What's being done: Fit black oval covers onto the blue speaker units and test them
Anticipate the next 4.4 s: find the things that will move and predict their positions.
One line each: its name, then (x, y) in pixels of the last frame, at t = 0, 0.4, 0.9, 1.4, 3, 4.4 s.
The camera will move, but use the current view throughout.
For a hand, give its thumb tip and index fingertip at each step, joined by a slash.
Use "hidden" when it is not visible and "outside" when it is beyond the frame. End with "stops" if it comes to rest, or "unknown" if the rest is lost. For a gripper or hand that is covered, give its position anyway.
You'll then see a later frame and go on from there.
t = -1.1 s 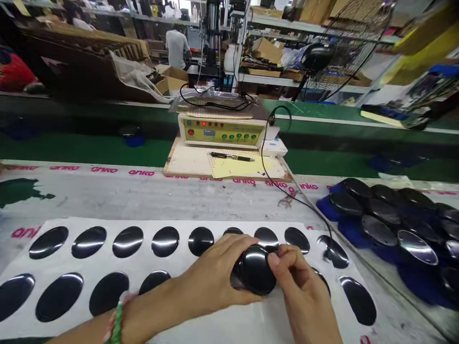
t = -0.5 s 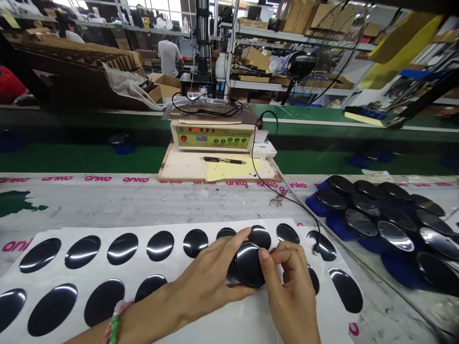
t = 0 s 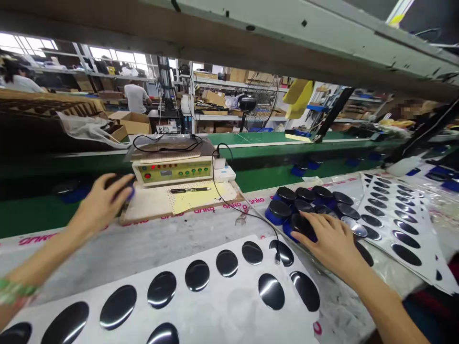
blue speaker with black top: (122, 189) (87, 190) (19, 192) stops
blue speaker with black top: (278, 212) (278, 212) (277, 211) (208, 257) (199, 276) (147, 223)
blue speaker with black top: (285, 197) (285, 197) (285, 197) (285, 197) (285, 197) (200, 267)
black charging cable: (240, 211) (240, 211) (243, 204) (228, 211) (223, 218) hidden
left hand: (133, 191)/(136, 180) (113, 166)/(112, 161) (334, 239)/(315, 218) (191, 232)/(223, 230) (207, 316)/(209, 251) (180, 249)/(200, 234)
right hand: (297, 227)/(302, 215) (297, 233)/(296, 217) (301, 270)/(276, 266) (238, 290)/(229, 281) (218, 296)/(207, 293) unknown

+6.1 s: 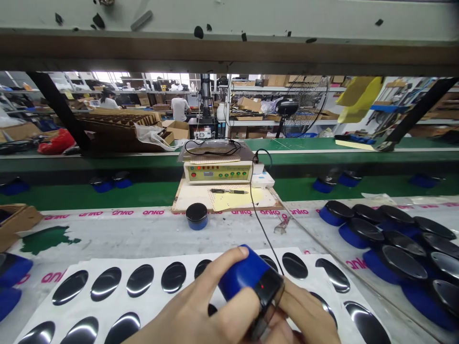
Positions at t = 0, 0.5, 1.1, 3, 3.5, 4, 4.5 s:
blue speaker with black top: (251, 285) (215, 218) (216, 223) stops
blue speaker with black top: (324, 183) (324, 183) (293, 166) hidden (249, 287) (197, 248) (169, 227)
blue speaker with black top: (336, 212) (336, 212) (336, 212) (336, 212) (336, 212) (335, 211) (258, 222)
black charging cable: (264, 212) (273, 208) (270, 161) hidden hidden (287, 192) (239, 179)
left hand: (237, 308)/(262, 322) (222, 235)/(232, 207) (234, 221)/(230, 193) unknown

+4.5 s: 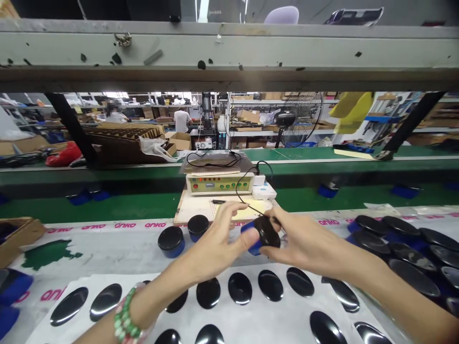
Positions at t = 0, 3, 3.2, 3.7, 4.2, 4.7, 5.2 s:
blue speaker with black top: (260, 235) (241, 231) (241, 232) (242, 237) stops
blue speaker with black top: (328, 189) (295, 169) (263, 234) (239, 270) (250, 278) (265, 291) (265, 306)
black charging cable: (240, 191) (267, 190) (261, 175) (263, 213) (256, 221) (257, 222) (288, 220)
left hand: (262, 236)/(255, 207) (251, 227)/(254, 211) (254, 215)/(267, 207) (230, 238)/(251, 237) (278, 322)/(250, 240) (269, 319)/(274, 330) (260, 322)/(270, 263)
right hand: (265, 245)/(269, 233) (288, 172)/(296, 169) (268, 221)/(273, 204) (288, 275)/(283, 288) (281, 278)/(269, 295) (290, 301)/(269, 281) unknown

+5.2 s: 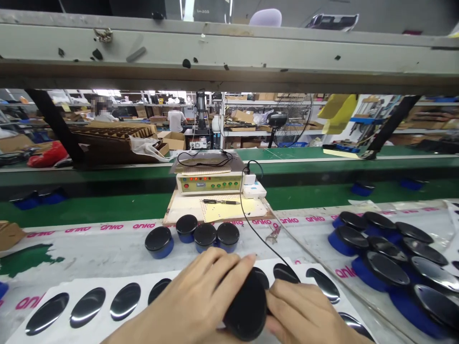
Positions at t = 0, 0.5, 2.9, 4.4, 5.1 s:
blue speaker with black top: (245, 304) (255, 233) (249, 233) stops
blue speaker with black top: (350, 223) (360, 225) (248, 285) (280, 242) (273, 244)
blue speaker with black top: (377, 225) (377, 225) (377, 225) (351, 223) (252, 240)
black charging cable: (277, 219) (295, 218) (242, 222) (295, 208) (238, 188)
left hand: (241, 319)/(251, 261) (262, 251)/(262, 227) (235, 295)/(251, 259) (295, 261)/(293, 234) (238, 205)/(237, 201)

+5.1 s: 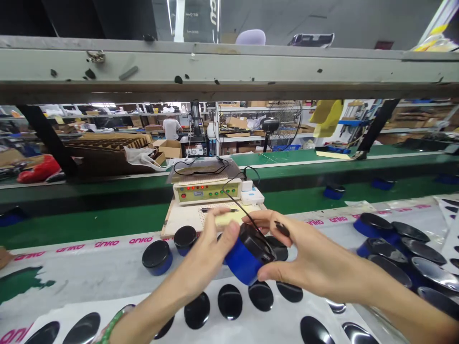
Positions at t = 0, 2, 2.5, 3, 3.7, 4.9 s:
blue speaker with black top: (249, 253) hidden (224, 302) (202, 278) (198, 288) (192, 202)
black charging cable: (233, 199) hidden (239, 225) (287, 221) stops

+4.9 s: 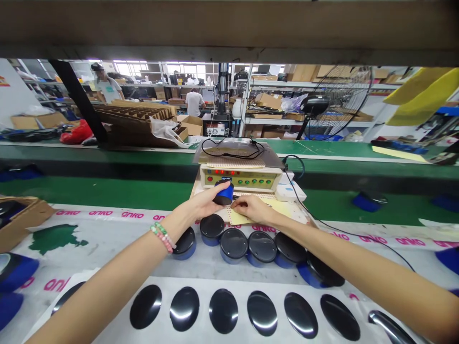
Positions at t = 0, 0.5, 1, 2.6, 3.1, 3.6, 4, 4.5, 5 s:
blue speaker with black top: (234, 246) (234, 246) (234, 246) (234, 246) (234, 246) (234, 246) (243, 272) (230, 309) (136, 248)
blue speaker with black top: (184, 244) (184, 244) (184, 244) (184, 244) (184, 244) (184, 244) (194, 261) (189, 304) (189, 304)
blue speaker with black top: (224, 191) (224, 191) (219, 191) (270, 314) hidden hidden hidden hidden hidden
left hand: (228, 182)/(231, 183) (229, 182)/(232, 184) (223, 179)/(229, 184) (270, 259)/(288, 234) unknown
right hand: (230, 209)/(229, 206) (230, 207)/(229, 204) (236, 197)/(237, 199) (289, 290)/(256, 265) unknown

